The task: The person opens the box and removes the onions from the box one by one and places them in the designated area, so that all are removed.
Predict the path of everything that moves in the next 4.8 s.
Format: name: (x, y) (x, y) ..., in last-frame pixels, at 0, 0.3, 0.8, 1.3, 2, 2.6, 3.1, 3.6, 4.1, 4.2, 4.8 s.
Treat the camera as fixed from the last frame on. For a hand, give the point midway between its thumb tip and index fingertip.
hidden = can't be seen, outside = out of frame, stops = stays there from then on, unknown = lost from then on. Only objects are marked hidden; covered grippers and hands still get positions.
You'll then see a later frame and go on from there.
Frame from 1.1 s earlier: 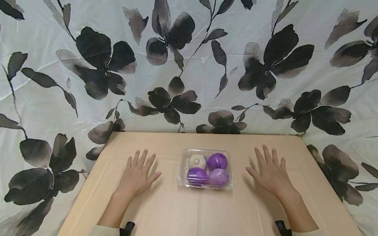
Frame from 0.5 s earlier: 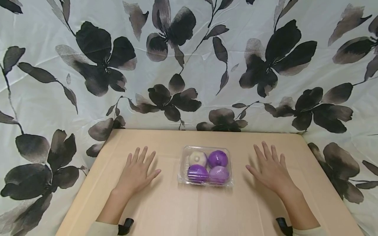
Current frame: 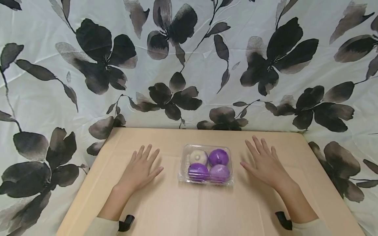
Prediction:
right hand: (244, 152) (236, 152) (222, 156) (209, 157) (190, 170) (182, 178) (182, 180) (182, 178) (183, 176) stops

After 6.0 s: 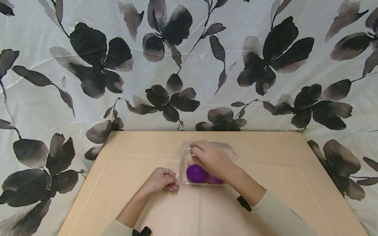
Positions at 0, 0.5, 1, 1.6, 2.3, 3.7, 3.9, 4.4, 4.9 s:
right hand: (191, 155) (206, 141) (218, 130) (228, 121) (226, 132) (226, 139) (227, 139) (226, 146) (218, 163)

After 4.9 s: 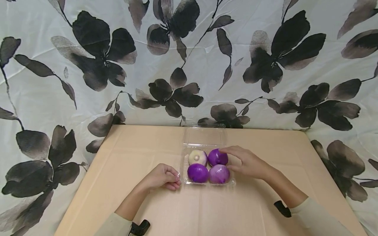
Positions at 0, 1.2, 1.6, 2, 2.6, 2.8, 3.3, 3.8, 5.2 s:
light purple onion: (219, 174) (220, 171) (219, 172) (220, 171) (223, 165) (225, 160) (231, 144) (240, 131) (246, 128)
right hand: (223, 160) (218, 174) (217, 174) (218, 175) (222, 167) (224, 162) (231, 146) (241, 131) (248, 125)

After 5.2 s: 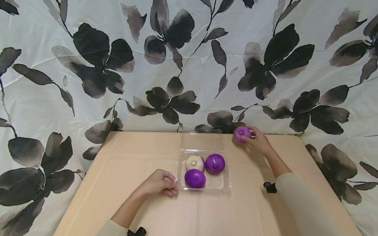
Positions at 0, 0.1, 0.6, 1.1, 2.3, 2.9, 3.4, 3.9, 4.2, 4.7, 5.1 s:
right hand: (244, 132) (244, 132) (243, 134) (242, 135) (241, 134) (241, 134) (243, 133) (242, 137) (238, 141) (224, 152) (215, 159)

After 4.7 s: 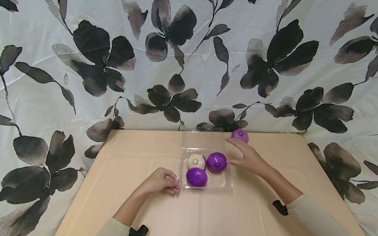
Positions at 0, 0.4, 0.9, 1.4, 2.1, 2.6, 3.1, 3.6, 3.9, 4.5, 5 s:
dark purple onion: (216, 162) (216, 162) (216, 162) (217, 163) (217, 163) (220, 156) (229, 147) (244, 135) (251, 129) (261, 128) (262, 134)
right hand: (226, 151) (217, 158) (214, 163) (214, 165) (214, 165) (216, 159) (228, 149) (243, 135) (252, 129) (263, 125) (264, 130)

